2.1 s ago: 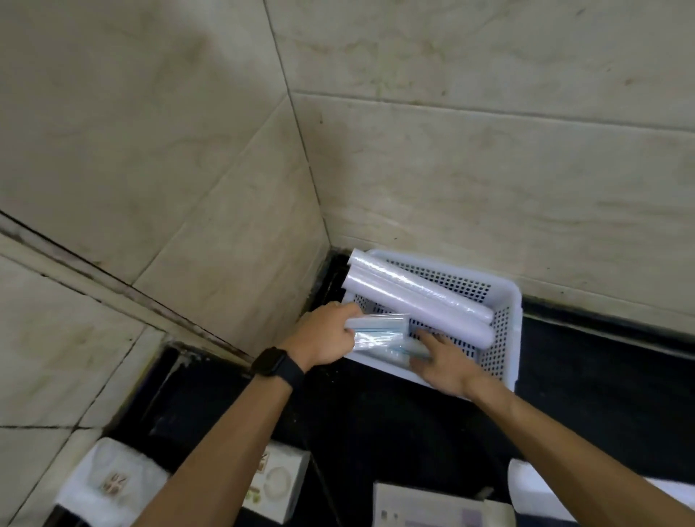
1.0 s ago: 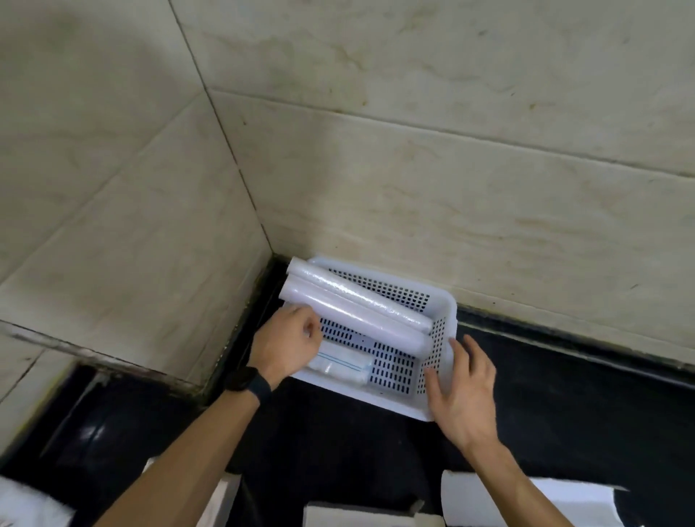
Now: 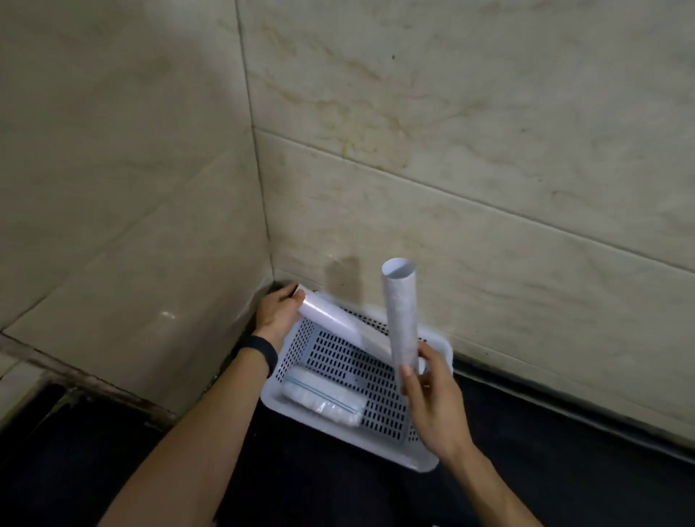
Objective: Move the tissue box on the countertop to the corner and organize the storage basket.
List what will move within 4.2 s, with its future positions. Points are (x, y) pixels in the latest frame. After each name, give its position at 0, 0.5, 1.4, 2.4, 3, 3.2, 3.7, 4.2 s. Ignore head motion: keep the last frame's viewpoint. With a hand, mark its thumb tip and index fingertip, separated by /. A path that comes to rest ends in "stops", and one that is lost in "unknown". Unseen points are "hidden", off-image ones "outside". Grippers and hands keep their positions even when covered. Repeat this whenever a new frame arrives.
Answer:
shiny clear cling film roll: (402, 321) (355, 350) (351, 349) (356, 353) stops
pinkish-white plastic roll: (353, 329) (366, 331) (359, 327) (367, 329) stops
white rectangular tissue box: outside outside outside outside (173, 515) (177, 520) (168, 521) (84, 415)
left hand: (303, 295)/(296, 286) (297, 300)/(294, 293) (305, 320)/(300, 296) outside outside outside outside outside
right hand: (404, 364)/(405, 344) (373, 375)/(369, 349) (412, 397)/(424, 355) outside outside outside outside/(145, 515) (60, 485)/(63, 422)

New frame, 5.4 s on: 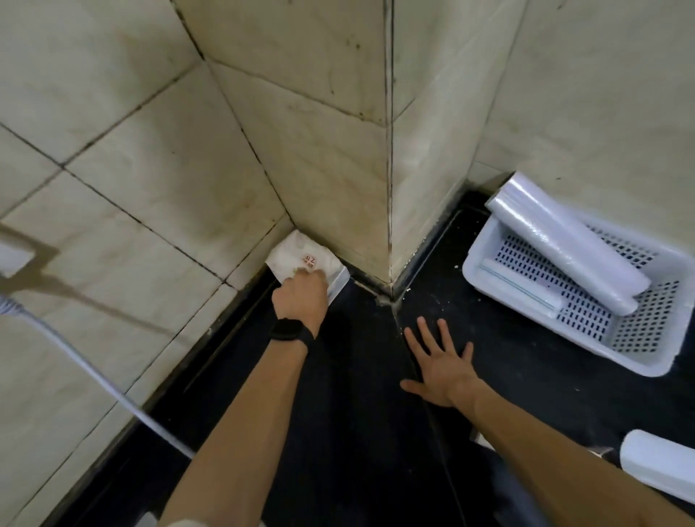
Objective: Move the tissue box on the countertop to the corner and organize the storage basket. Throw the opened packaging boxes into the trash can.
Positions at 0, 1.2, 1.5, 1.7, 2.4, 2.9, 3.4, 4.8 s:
opened lilac cardboard box: (485, 441) (485, 441) (485, 441) (538, 450) (551, 435) (614, 417) outside hidden
torn white packaging sleeve: (662, 465) (662, 465) (662, 465) (662, 465) outside outside outside hidden
left hand: (320, 284)/(316, 283) (352, 316)/(331, 279) (443, 393)/(431, 353) (535, 444)/(511, 396) (574, 484)/(560, 428) (667, 493)/(630, 424) outside unknown
right hand: (401, 383)/(408, 330) (409, 360)/(408, 327) (506, 403)/(498, 367) (656, 490)/(659, 447) outside outside outside unknown

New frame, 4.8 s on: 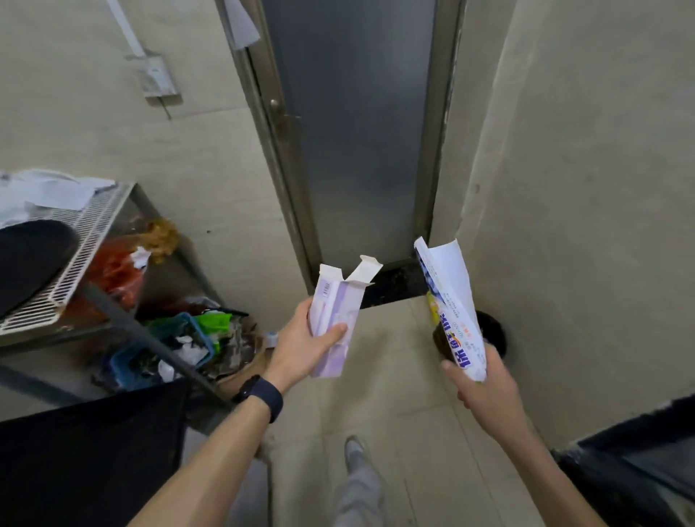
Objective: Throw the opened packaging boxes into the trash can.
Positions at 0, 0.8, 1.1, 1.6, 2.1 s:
opened lilac cardboard box: (337, 321) (432, 314) (441, 322) (456, 341) (468, 355)
torn white packaging sleeve: (453, 309) (511, 316) (507, 324) (497, 339) (493, 347)
left hand: (344, 323)/(324, 300) (448, 282)/(436, 277) (464, 287)/(451, 269) (462, 310)/(458, 301) (464, 324)/(470, 315)
right hand: (445, 367)/(459, 357) (511, 329)/(520, 329) (516, 326)/(524, 327) (504, 335)/(508, 336) (492, 340)/(497, 339)

